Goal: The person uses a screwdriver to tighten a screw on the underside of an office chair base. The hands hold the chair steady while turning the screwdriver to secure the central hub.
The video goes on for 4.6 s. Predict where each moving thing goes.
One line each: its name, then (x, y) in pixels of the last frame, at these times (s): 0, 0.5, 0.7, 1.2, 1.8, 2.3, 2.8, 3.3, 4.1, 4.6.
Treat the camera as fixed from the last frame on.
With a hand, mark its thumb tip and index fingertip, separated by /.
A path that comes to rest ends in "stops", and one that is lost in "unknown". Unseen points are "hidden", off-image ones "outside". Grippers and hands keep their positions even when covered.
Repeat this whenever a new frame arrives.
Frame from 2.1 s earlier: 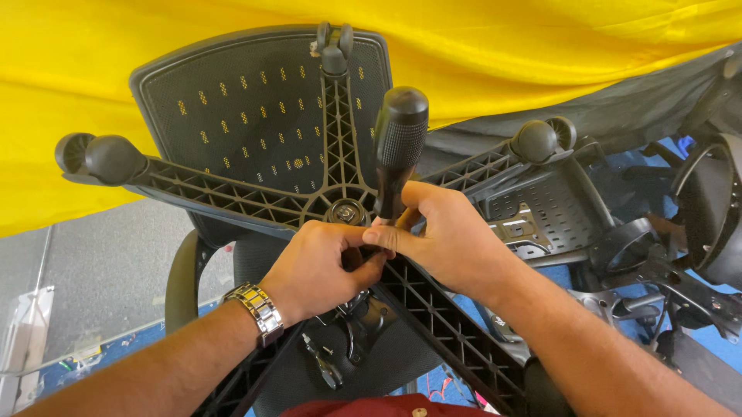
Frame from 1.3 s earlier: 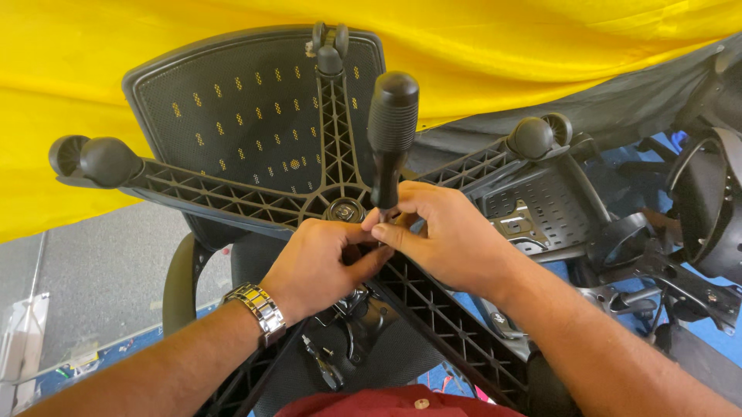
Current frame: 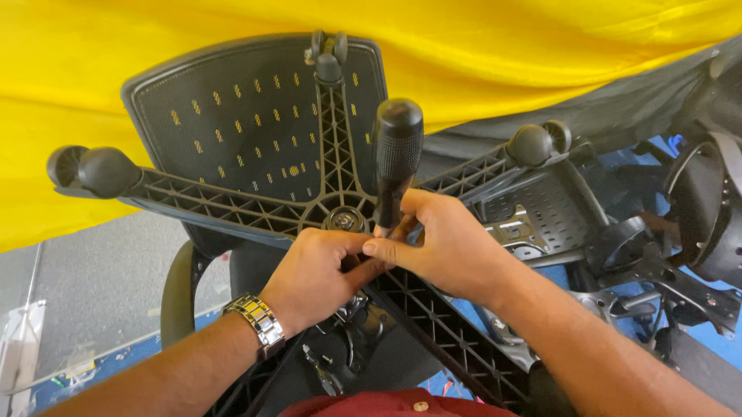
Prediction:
black-handled screwdriver: (394, 171) (396, 160) (379, 153) (387, 160) (383, 165) (383, 165) (392, 157) (397, 156) (395, 159) (397, 163)

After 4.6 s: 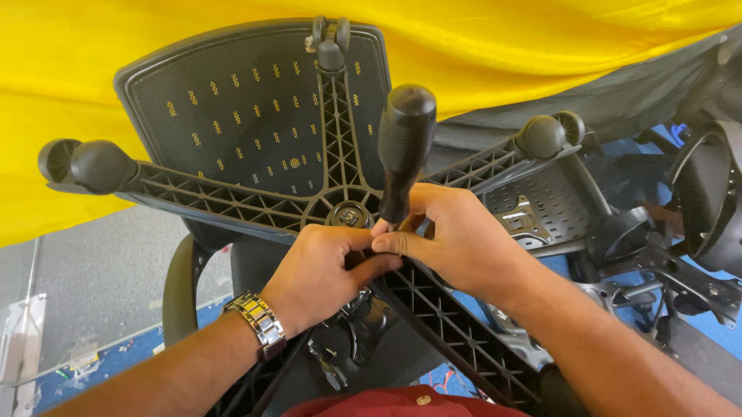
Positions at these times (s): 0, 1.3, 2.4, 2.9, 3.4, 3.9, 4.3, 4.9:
black-handled screwdriver: (402, 160) (396, 155) (377, 149) (387, 155) (383, 151) (373, 158) (370, 157) (374, 153)
right hand: (377, 246)/(384, 234) (380, 246)/(378, 231) (377, 235)/(373, 225) stops

